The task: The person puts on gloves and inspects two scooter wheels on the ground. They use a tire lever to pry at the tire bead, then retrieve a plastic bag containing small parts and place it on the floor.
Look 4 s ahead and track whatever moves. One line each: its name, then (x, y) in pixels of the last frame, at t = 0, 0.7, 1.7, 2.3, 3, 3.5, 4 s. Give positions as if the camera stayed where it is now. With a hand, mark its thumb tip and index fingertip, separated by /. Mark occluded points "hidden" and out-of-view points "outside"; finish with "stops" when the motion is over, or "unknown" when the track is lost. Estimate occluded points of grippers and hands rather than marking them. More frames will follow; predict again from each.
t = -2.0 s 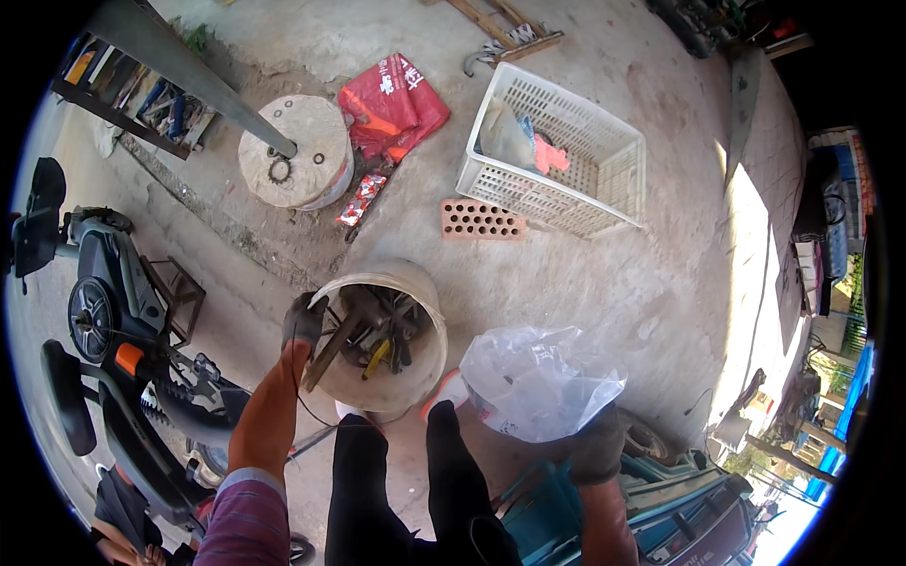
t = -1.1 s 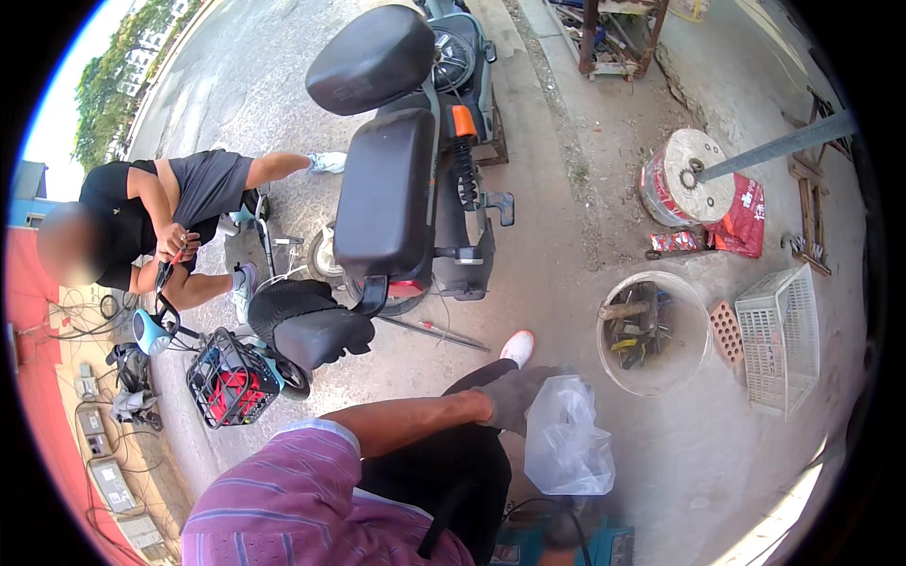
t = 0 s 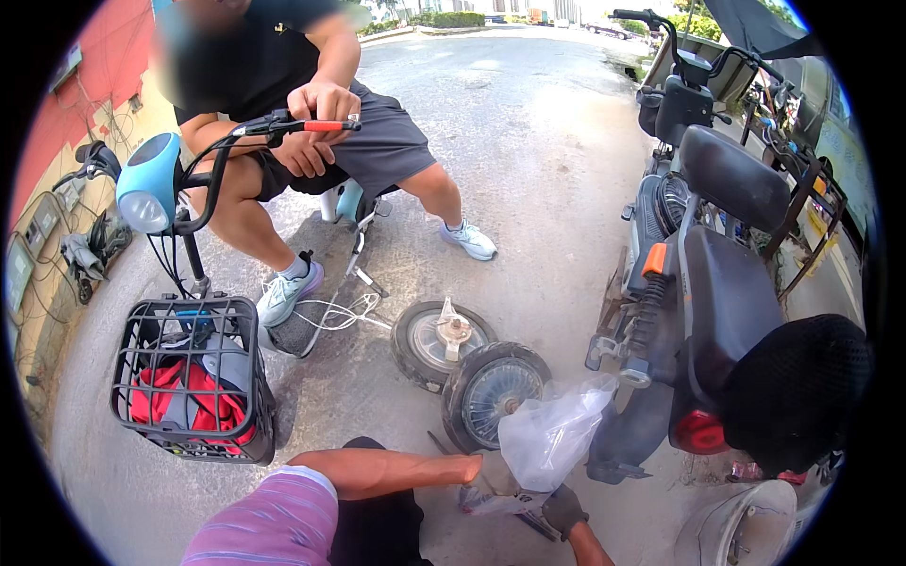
clear plastic bag with red print: (545, 446) (517, 336) (506, 346) (499, 343) (503, 341) (493, 367) (499, 397)
left hand: (512, 490)/(539, 493) (538, 386)/(546, 363) (510, 357)/(530, 335) (497, 329)/(517, 338) (494, 324)/(515, 334) (461, 296)/(484, 311) (438, 332)/(459, 339)
right hand: (535, 498)/(541, 486) (564, 417)/(563, 411) (552, 430)/(546, 411) (574, 419)/(571, 399) (579, 415)/(572, 400) (583, 417)/(578, 407) (589, 420)/(588, 421)

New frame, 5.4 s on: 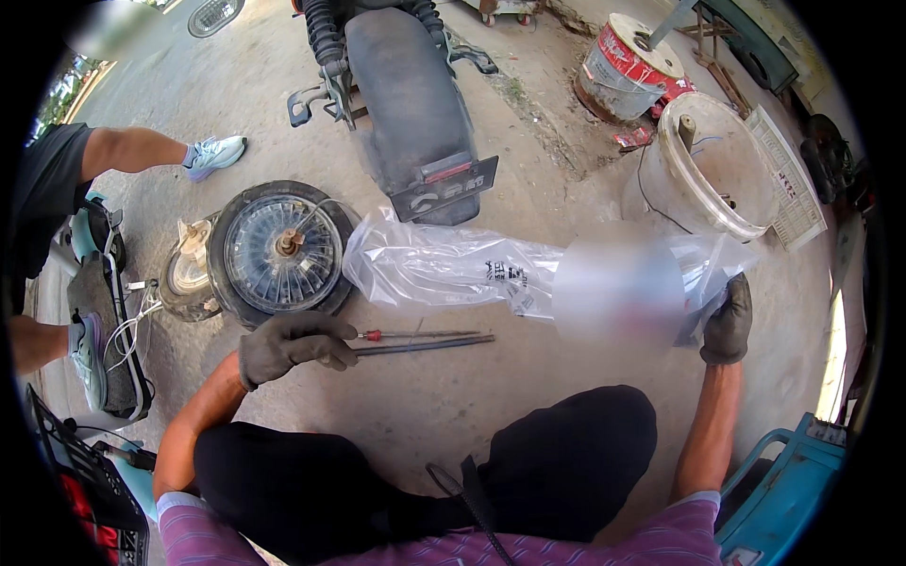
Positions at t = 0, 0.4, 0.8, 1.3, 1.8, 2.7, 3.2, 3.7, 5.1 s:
clear plastic bag with red print: (545, 276) (564, 259) (582, 271) (588, 267) (587, 269) (598, 272) (659, 231) (685, 190) (673, 167)
left hand: (331, 343)/(350, 332) (328, 327)/(347, 325) (326, 319)/(344, 319) (328, 314)/(341, 317) (330, 313)/(344, 315) (332, 312)/(348, 312) (328, 314)/(346, 313) (325, 308)/(342, 312) (331, 309)/(349, 307)
right hand: (712, 288)/(719, 262) (690, 304)/(681, 308) (668, 330)/(660, 330) (634, 360)/(644, 362) (635, 357)/(638, 362) (670, 325)/(669, 327) (773, 257)/(760, 233) (818, 187)/(807, 152) (814, 170)/(799, 149)

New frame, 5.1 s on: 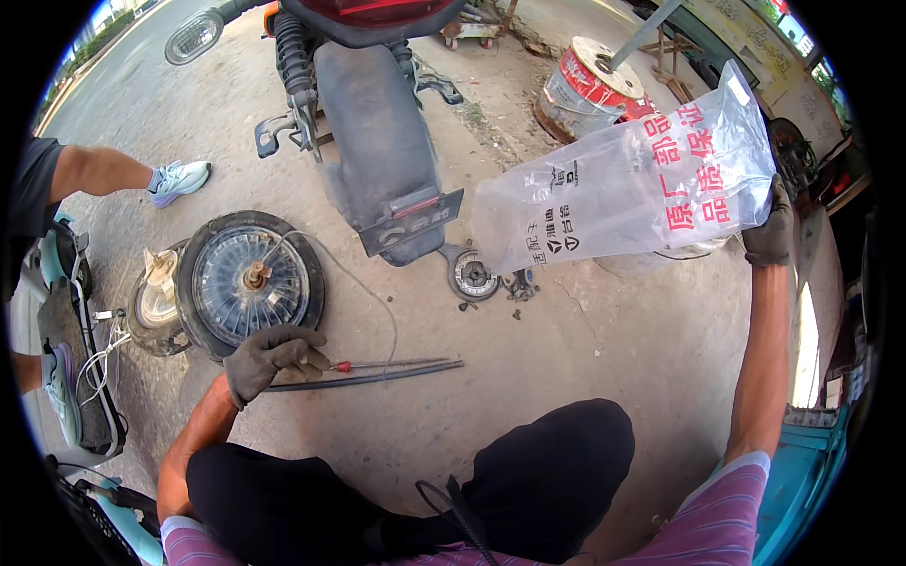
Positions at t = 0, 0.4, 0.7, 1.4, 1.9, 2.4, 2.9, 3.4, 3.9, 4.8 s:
clear plastic bag with red print: (630, 187) (671, 170) (698, 164) (602, 175) (590, 169) (705, 167) (637, 148) stops
round metal drum brake plate: (471, 275) (471, 275) (471, 275) (471, 275) (471, 275) (471, 275) (471, 275) (472, 271) (476, 280) (489, 307)
bunch of small metal brackets and nuts: (520, 286) (520, 286) (520, 286) (520, 286) (520, 286) (520, 286) (520, 286) (521, 275) (522, 268) (522, 275)
left hand: (302, 345)/(319, 342) (300, 342)/(315, 338) (299, 339)/(313, 336) (297, 334)/(309, 338) (291, 336)/(302, 339) (293, 333)/(304, 336) (292, 329)/(302, 333) (284, 341)/(295, 340) (281, 352)/(292, 349) (284, 340)/(296, 340)
right hand: (771, 178)/(756, 160) (824, 197)/(810, 185) (822, 218)/(828, 219) (725, 185)/(732, 175) (666, 190)/(675, 184) (695, 214)/(707, 210) (714, 199)/(719, 186) (479, 292)/(485, 245) (474, 304)/(488, 251) (488, 327)/(500, 287)

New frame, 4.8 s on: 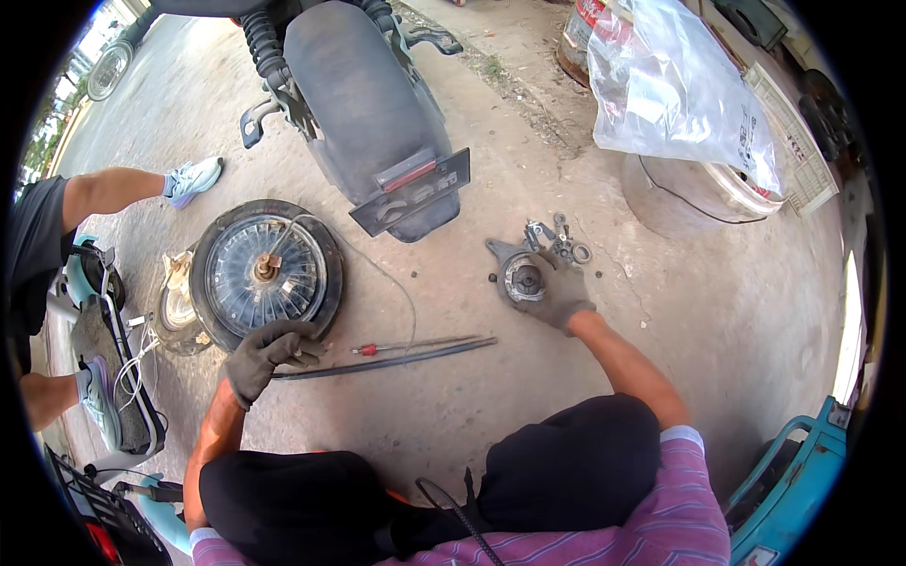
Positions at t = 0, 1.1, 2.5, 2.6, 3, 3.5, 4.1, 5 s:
white plastic tool bucket: (697, 181) (697, 181) (697, 181) (697, 181) (727, 151) (696, 195) (636, 208) (664, 209)
clear plastic bag with red print: (677, 91) (688, 53) (565, 160) stops
left hand: (295, 333)/(311, 330) (304, 327)/(322, 325) (330, 333)/(341, 332) (336, 333)/(346, 326) (432, 289)/(445, 271) (589, 146)/(575, 138) (549, 147)/(526, 139) (578, 177)/(551, 152)
right hand: (526, 301)/(537, 255) (717, 104)/(716, 112) (570, 237)/(586, 235) (648, 180)/(650, 187) (695, 209)/(708, 222) (660, 308)/(671, 297) (651, 337)/(654, 324) (615, 259)/(639, 231)

